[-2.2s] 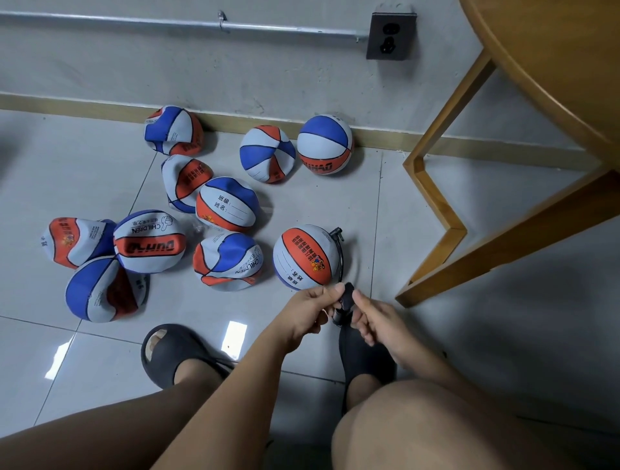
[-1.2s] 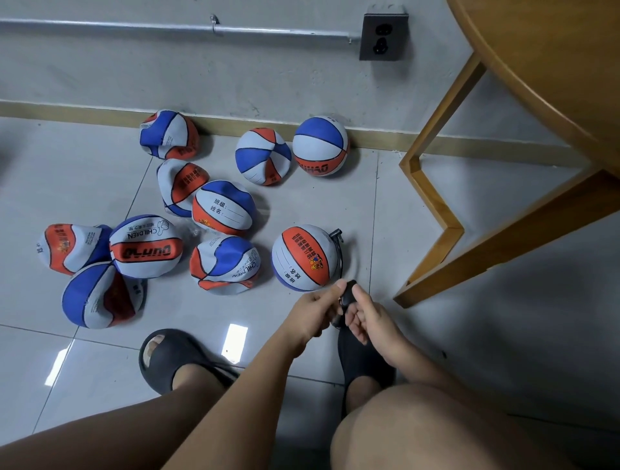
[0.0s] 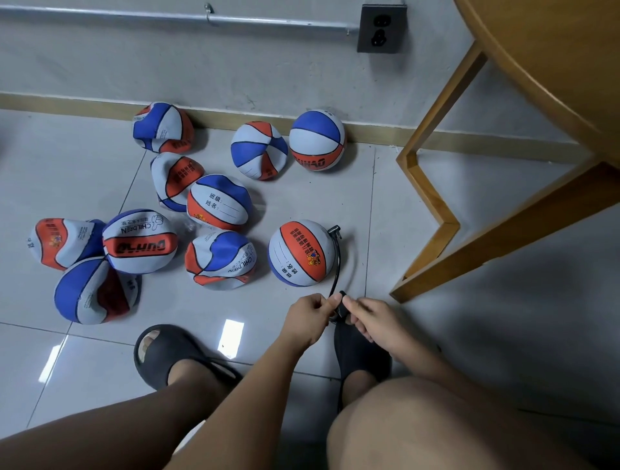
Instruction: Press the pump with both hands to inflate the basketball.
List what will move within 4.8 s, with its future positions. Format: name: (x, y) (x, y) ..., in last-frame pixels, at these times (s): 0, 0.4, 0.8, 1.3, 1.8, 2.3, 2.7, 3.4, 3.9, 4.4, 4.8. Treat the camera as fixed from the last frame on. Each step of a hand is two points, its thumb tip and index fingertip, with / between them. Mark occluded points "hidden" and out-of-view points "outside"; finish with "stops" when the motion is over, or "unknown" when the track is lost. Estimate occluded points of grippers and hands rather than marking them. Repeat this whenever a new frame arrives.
black hand air pump with hose: (340, 309) (337, 293) (344, 304) (342, 304) (341, 301) (338, 301) (336, 298) (337, 298) (345, 309) (348, 295) (350, 308)
left hand: (340, 291)/(328, 318) (338, 264)/(327, 287) (346, 286)/(330, 311) (342, 283)/(329, 304) (343, 283)/(328, 303) (343, 284)/(325, 298) (338, 277)/(323, 294) (342, 271)/(330, 288) (348, 291)/(334, 313) (354, 273)/(343, 292) (347, 296)/(340, 323)
right hand: (346, 295)/(356, 323) (347, 268)/(351, 293) (354, 287)/(357, 313) (346, 288)/(355, 308) (350, 286)/(353, 308) (346, 287)/(352, 307) (345, 284)/(347, 308) (343, 274)/(351, 298) (353, 295)/(356, 321) (360, 276)/(368, 300) (355, 297)/(362, 321)

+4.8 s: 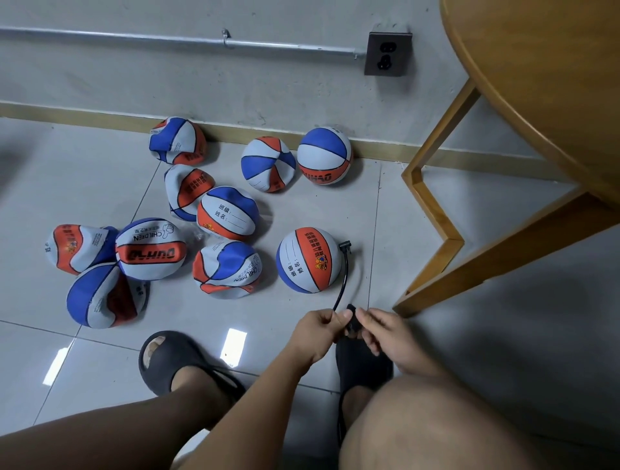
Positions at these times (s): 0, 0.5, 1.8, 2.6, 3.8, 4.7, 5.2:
black hand air pump with hose: (352, 321) (352, 309) (355, 309) (358, 304) (351, 313) (350, 308) (342, 326)
left hand: (349, 309)/(342, 336) (355, 291)/(344, 312) (355, 292)/(351, 316) (364, 287)/(348, 306) (355, 298)/(344, 318) (356, 287)/(341, 307) (342, 311)/(332, 335)
right hand: (357, 310)/(364, 335) (358, 292)/(360, 312) (364, 296)/(354, 324) (369, 291)/(370, 314) (360, 306)/(361, 326) (364, 295)/(363, 316) (348, 320)/(350, 339)

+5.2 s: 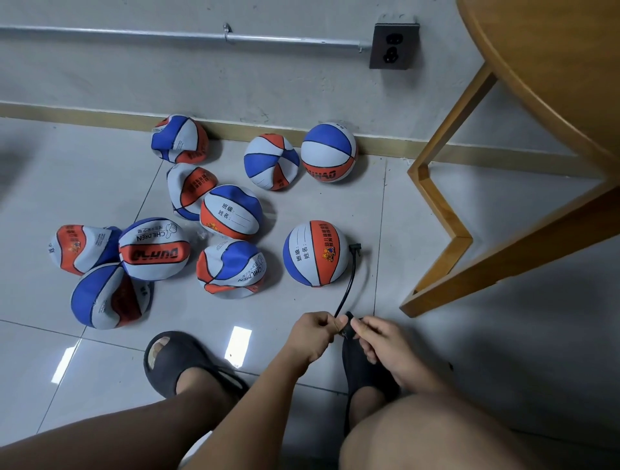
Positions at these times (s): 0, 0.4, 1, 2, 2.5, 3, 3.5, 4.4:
black hand air pump with hose: (348, 327) (351, 306) (350, 318) (350, 315) (349, 307) (348, 313) (346, 312) (350, 318)
left hand: (348, 312)/(338, 337) (357, 285)/(346, 302) (351, 301)/(340, 326) (353, 300)/(341, 319) (353, 290)/(338, 301) (350, 298)/(337, 315) (348, 296)/(334, 311) (349, 307)/(339, 328)
right hand: (354, 321)/(356, 341) (360, 290)/(367, 314) (355, 312)/(360, 332) (357, 306)/(366, 326) (357, 292)/(364, 314) (356, 303)/(363, 322) (352, 295)/(365, 315) (354, 310)/(365, 329)

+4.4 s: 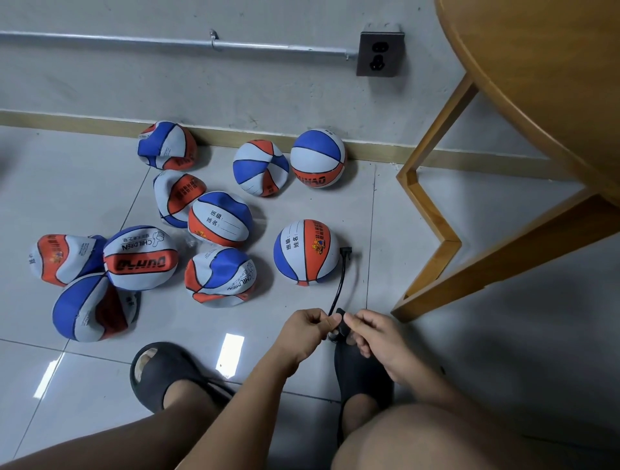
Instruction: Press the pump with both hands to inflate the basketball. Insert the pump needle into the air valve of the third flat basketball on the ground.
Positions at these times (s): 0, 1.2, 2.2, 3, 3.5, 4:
black hand air pump with hose: (341, 326) (356, 312) (342, 329) (339, 332) (329, 331) (334, 334)
red, white and blue basketball: (306, 252) (306, 252) (306, 252) (311, 238) (299, 235) (298, 230)
left hand: (340, 314)/(330, 335) (359, 297)/(339, 315) (344, 288)/(330, 301) (337, 274)/(323, 220) (318, 270)/(303, 219) (314, 264)/(300, 213)
right hand: (345, 317)/(357, 336) (361, 299)/(365, 311) (378, 288)/(376, 306) (347, 255)/(347, 250) (337, 256)/(338, 249) (360, 263)/(361, 260)

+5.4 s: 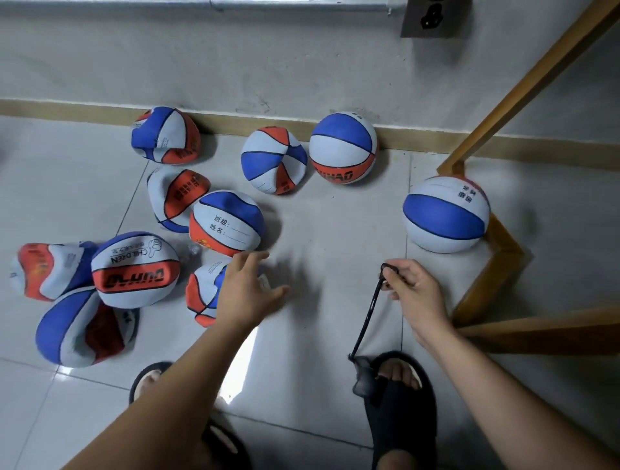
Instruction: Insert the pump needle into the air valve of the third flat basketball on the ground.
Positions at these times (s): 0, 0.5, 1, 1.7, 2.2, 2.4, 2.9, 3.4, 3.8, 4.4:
black hand air pump with hose: (362, 370) (352, 378) (345, 375) (345, 374) (345, 374) (345, 374) (349, 374) (348, 373) (351, 374) (355, 375)
flat red, white and blue basketball: (223, 293) (230, 291) (266, 302) (276, 314) (290, 310) (290, 304) (294, 297) stops
left hand: (291, 286)/(270, 255) (253, 332)/(217, 264) (283, 317)/(238, 267) (266, 315)/(245, 286) (272, 315)/(257, 288) (275, 309)/(259, 283) (282, 301)/(265, 276) (283, 297)/(266, 274) (287, 296)/(270, 273) (289, 298)/(275, 273)
right hand: (386, 273)/(386, 268) (338, 280)/(338, 273) (321, 282)/(319, 276) (322, 279)/(322, 277) (320, 281)/(319, 280) (319, 289)/(318, 283) (318, 288)/(315, 277) (320, 284)/(320, 274) (318, 281)/(322, 275) (316, 277)/(322, 276)

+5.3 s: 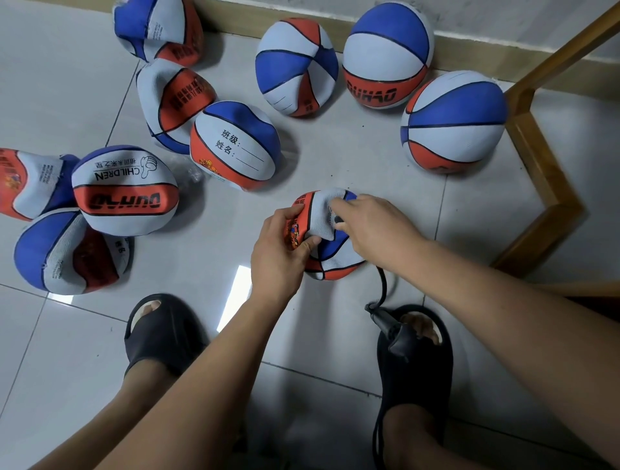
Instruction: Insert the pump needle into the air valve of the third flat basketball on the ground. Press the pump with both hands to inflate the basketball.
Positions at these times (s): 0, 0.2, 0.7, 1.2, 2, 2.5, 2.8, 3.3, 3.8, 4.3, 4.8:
black hand air pump with hose: (389, 327) (388, 326) (390, 329) (397, 337) (424, 384) (405, 345) (397, 343) (418, 337) (399, 341) (416, 329) (399, 332)
left hand: (316, 239)/(302, 208) (320, 238)/(305, 209) (318, 243)/(302, 214) (381, 303)/(378, 309) (414, 351)/(412, 351) (394, 335)/(399, 344) (387, 335)/(390, 345) (420, 307)/(411, 327) (393, 332)/(395, 343) (424, 299)/(424, 312) (399, 314)/(392, 324)
right hand: (347, 222)/(344, 218) (341, 217)/(353, 221) (372, 220)/(383, 231) (507, 333)/(513, 337) (437, 348)/(434, 383) (413, 333)/(414, 350) (400, 332)/(402, 345) (432, 295)/(426, 330) (407, 326)/(409, 348) (420, 300)/(419, 326) (402, 317)/(394, 334)

